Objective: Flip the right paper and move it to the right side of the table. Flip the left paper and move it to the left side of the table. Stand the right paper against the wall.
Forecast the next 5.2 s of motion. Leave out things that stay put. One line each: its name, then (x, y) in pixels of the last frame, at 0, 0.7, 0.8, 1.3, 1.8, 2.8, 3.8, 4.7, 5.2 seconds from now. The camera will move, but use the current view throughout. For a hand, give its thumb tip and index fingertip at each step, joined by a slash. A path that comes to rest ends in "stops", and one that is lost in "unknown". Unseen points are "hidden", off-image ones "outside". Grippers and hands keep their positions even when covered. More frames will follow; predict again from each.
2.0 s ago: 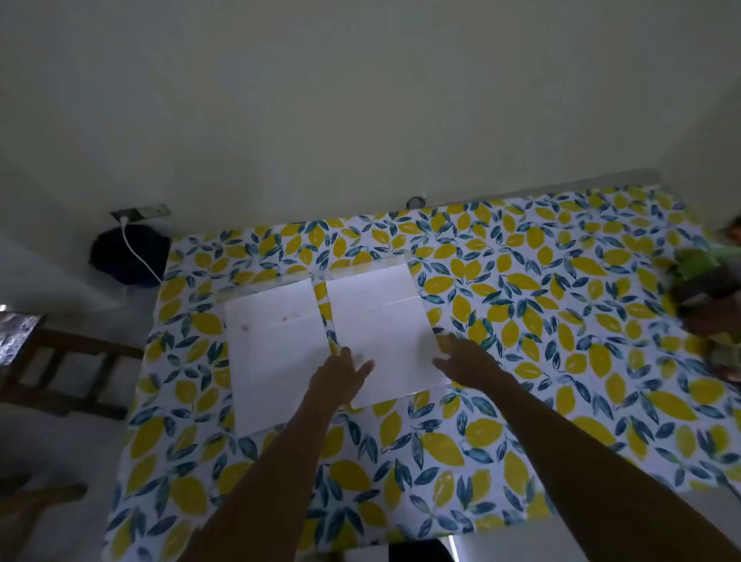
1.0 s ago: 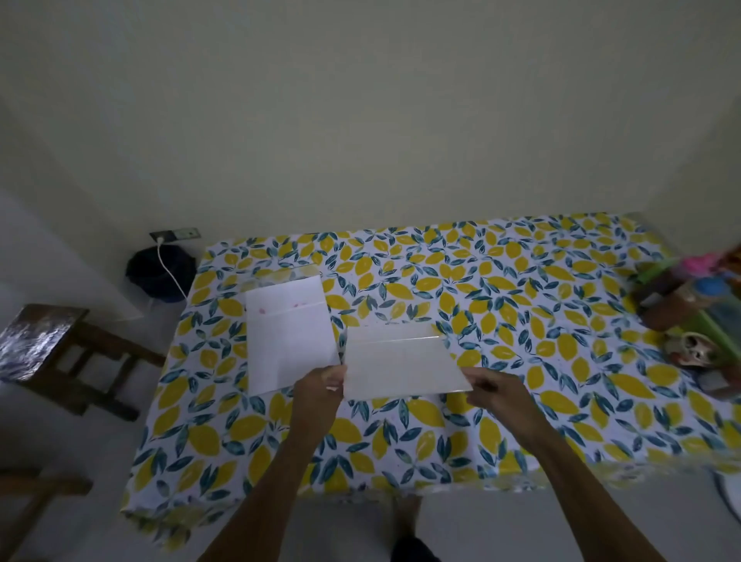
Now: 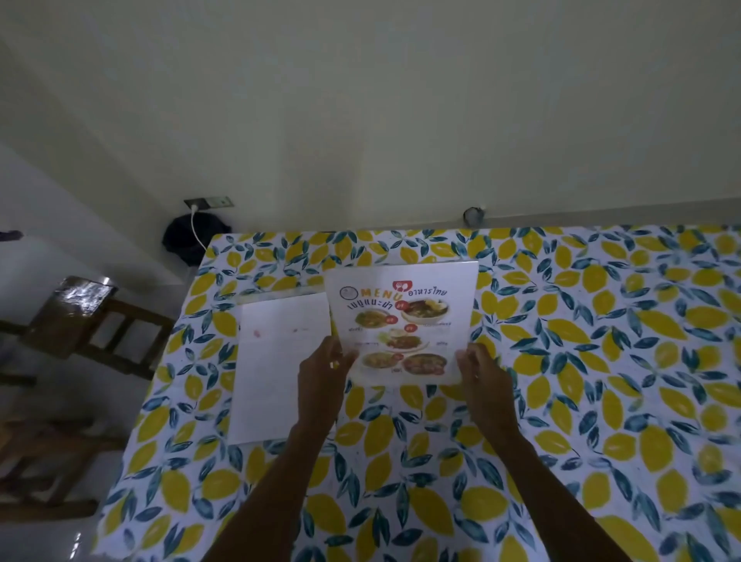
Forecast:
Chinese food menu in clear stand: (278, 364) (278, 364) (278, 364) (278, 364) (253, 401) (233, 359) (267, 329) (252, 331) (252, 331)
left hand: (356, 353)/(350, 349) (309, 393)/(294, 374) (279, 404)/(265, 386) (225, 427)/(220, 406) (172, 457)/(177, 449) (134, 349)/(142, 343) (201, 347)/(199, 348) (263, 398)/(246, 377) (354, 369)/(327, 342)
right hand: (461, 352)/(463, 363) (425, 395)/(433, 410) (389, 399)/(395, 410) (314, 416)/(333, 413) (299, 469)/(287, 476) (262, 351)/(278, 350) (298, 345)/(307, 358) (405, 400)/(406, 377) (465, 379)/(481, 353)

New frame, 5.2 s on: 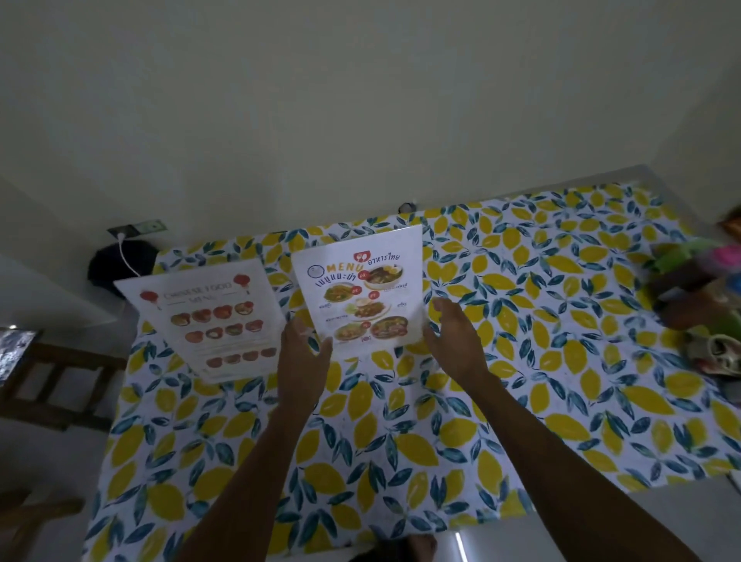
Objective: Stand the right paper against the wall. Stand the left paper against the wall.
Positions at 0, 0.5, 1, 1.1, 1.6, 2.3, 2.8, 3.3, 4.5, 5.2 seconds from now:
Thai food menu in clear stand: (364, 295) (370, 283) (533, 196) (571, 182) (660, 151) (666, 155) (673, 150) (696, 146) hidden hidden
Chinese food menu in clear stand: (212, 324) (212, 324) (212, 324) (212, 324) (212, 324) (212, 324) (212, 324) (212, 324) (212, 324) (226, 312)
left hand: (330, 336)/(301, 320) (336, 312)/(325, 319) (496, 225)/(482, 229) (532, 210)/(520, 215) (620, 178)/(605, 174) (622, 183)/(611, 178) (633, 188)/(610, 177) (625, 205)/(586, 189) (271, 398)/(235, 395) (187, 343)/(177, 338)
right hand: (426, 326)/(434, 304) (423, 296)/(430, 298) (576, 215)/(584, 219) (610, 204)/(619, 206) (694, 171)/(702, 173) (692, 173)/(696, 176) (688, 180)/(701, 175) (650, 200)/(656, 181) (323, 378)/(327, 337) (280, 319)/(289, 319)

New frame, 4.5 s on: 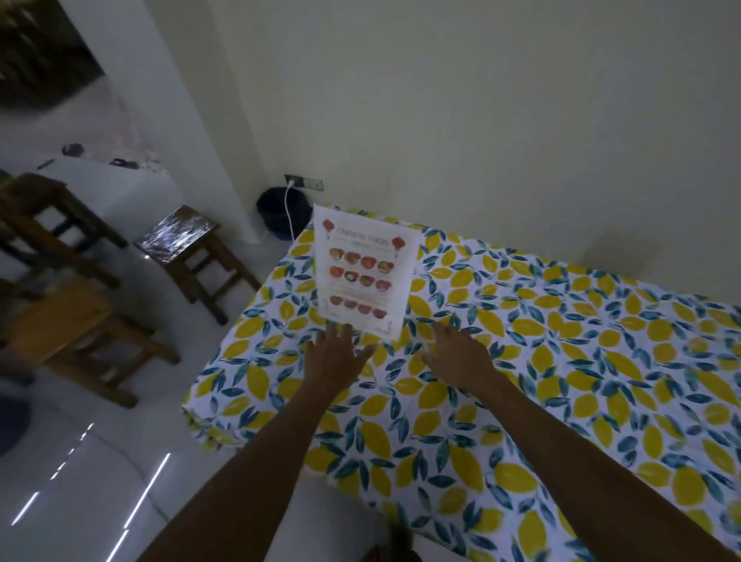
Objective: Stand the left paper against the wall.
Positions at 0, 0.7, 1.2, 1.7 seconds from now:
Chinese food menu in clear stand: (362, 275) (363, 266) (359, 186) (360, 193)
left hand: (374, 346)/(345, 330) (327, 274)/(322, 268) (321, 197)/(319, 190) (323, 203)/(320, 199)
right hand: (421, 353)/(436, 324) (403, 291)/(410, 294) (388, 208)/(393, 210) (387, 213)/(392, 220)

